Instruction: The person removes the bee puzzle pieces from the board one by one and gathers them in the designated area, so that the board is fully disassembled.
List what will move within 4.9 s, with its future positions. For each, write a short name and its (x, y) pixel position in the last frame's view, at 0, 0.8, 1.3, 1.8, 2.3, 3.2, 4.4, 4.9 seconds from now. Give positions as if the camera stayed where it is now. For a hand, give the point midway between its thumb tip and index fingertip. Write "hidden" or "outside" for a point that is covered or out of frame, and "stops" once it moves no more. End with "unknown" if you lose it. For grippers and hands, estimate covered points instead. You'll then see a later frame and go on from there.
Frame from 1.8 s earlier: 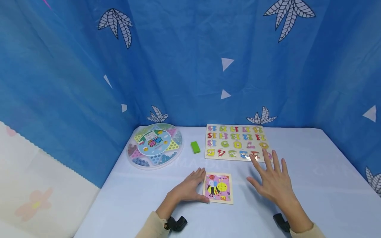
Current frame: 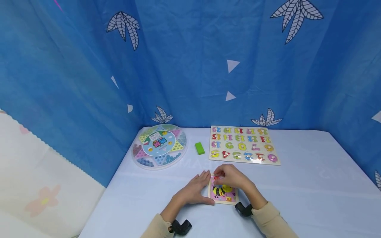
pink puzzle piece with red flower: (215, 179) (216, 179) (216, 180) (216, 180) (216, 178) (216, 179) (235, 178) (241, 179)
right hand: (214, 181) (214, 182) (213, 184) (213, 183) (214, 182) (215, 182) (236, 181) (242, 182)

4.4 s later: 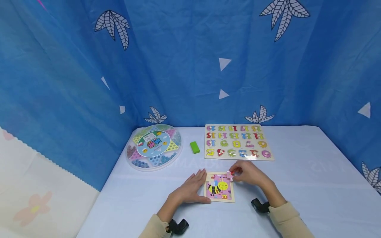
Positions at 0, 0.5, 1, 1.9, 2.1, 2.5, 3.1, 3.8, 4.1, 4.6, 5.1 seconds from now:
pink puzzle piece with red flower: (230, 175) (237, 176) (240, 176) stops
right hand: (231, 178) (237, 179) (240, 179) (241, 181) (241, 181) (239, 179) (229, 180) (218, 180) stops

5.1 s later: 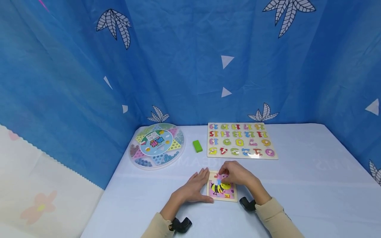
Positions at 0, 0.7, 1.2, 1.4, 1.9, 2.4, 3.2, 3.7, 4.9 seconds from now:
pink puzzle piece with blue wing tip: (221, 177) (221, 176) (221, 176) (221, 176) (221, 176) (221, 175) (232, 175) (241, 175) (256, 176)
right hand: (220, 181) (220, 179) (220, 180) (220, 179) (220, 179) (222, 179) (234, 178) (242, 179) (258, 180)

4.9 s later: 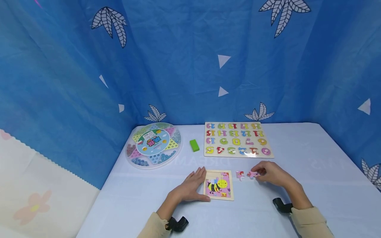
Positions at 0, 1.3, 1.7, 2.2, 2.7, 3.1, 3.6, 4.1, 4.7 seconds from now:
right hand: (254, 178) (253, 177) (251, 177) (243, 176) (231, 177) (225, 177) (224, 180) stops

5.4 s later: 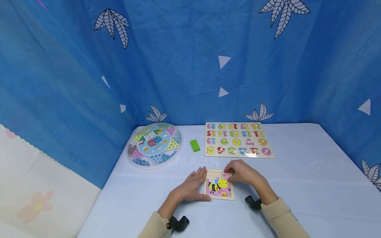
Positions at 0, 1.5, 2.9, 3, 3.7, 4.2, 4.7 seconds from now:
pink puzzle piece with yellow tab: (226, 175) (230, 175) (250, 174) (252, 174) (262, 174) (265, 175) (266, 175)
right hand: (226, 180) (230, 178) (251, 177) (253, 177) (263, 176) (266, 178) (268, 178)

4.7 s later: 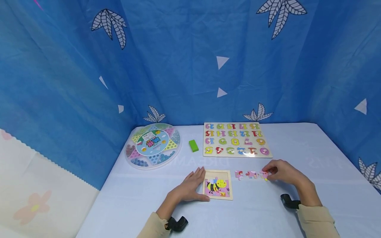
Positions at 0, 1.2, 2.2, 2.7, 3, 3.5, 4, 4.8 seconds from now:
right hand: (266, 177) (265, 176) (250, 178) (235, 177) (225, 178) (215, 182) (210, 185) (210, 187)

